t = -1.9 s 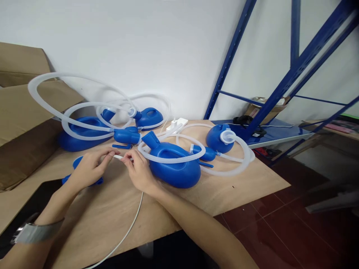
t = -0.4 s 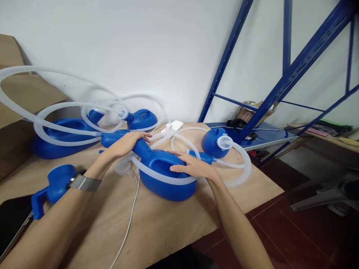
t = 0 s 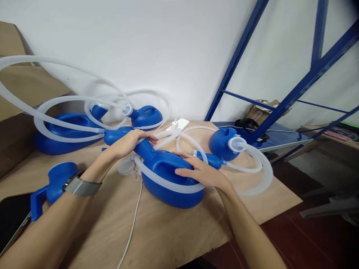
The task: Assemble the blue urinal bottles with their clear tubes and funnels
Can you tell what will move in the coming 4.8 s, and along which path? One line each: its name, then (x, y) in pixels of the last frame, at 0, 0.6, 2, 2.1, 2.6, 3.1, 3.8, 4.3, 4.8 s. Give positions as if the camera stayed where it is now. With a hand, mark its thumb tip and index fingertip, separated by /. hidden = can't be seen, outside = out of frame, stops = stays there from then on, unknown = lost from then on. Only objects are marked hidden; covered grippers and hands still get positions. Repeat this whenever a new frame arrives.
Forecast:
blue funnel with handle: (58, 184) (58, 184) (58, 184) (58, 184) (58, 184) (80, 174) (149, 142) (151, 148) (158, 167)
clear funnel lid with strap: (126, 167) (126, 167) (109, 149) (104, 138) (81, 153) (94, 142) (132, 111) (134, 128) (149, 151)
blue urinal bottle: (172, 180) (172, 180) (168, 181) (168, 181) (167, 181) (157, 189) stops
left hand: (151, 133)/(159, 139) (149, 135)/(163, 133) (115, 148)/(119, 142) (113, 137)/(118, 130) (83, 152)/(82, 151) unknown
right hand: (173, 170)/(166, 156) (171, 170)/(164, 156) (146, 151)/(143, 133) (148, 151)/(143, 133) (148, 149)/(143, 134) (152, 140)/(147, 135) (165, 141)/(154, 133) (173, 137)/(143, 148) (173, 146)/(157, 159)

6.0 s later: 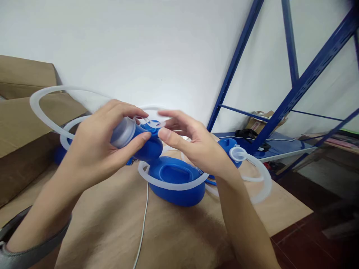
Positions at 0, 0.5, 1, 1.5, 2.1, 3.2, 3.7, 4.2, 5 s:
blue funnel with handle: (145, 145) (149, 145) (149, 148) (140, 146) (144, 148) hidden (109, 168) (115, 137) (111, 126)
clear funnel lid with strap: (123, 132) (124, 140) (120, 132) (113, 127) (118, 133) hidden hidden hidden hidden
clear corrugated tube with cap: (175, 187) (175, 187) (175, 187) (175, 187) (175, 187) (175, 187) (180, 182) (181, 175) (185, 180)
left hand: (149, 132)/(147, 116) (149, 138)/(148, 130) (146, 137)/(150, 133) (141, 136)/(139, 133) (144, 141)/(146, 143) unknown
right hand: (155, 131)/(154, 115) (153, 132)/(141, 135) (149, 127)/(141, 124) (145, 136)/(132, 118) (148, 134)/(134, 115) (160, 154)/(159, 145) (170, 145)/(175, 141) (187, 120)/(187, 129) (183, 122)/(184, 130)

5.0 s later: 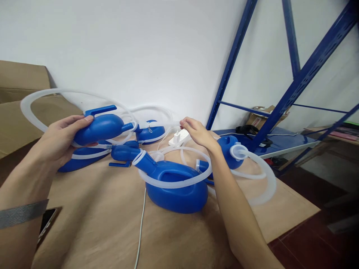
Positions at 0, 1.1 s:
clear corrugated tube with cap: (177, 185) (174, 206)
left hand: (98, 119)/(95, 119) (106, 118)/(97, 116)
right hand: (180, 120)/(181, 129) (160, 170)/(158, 158)

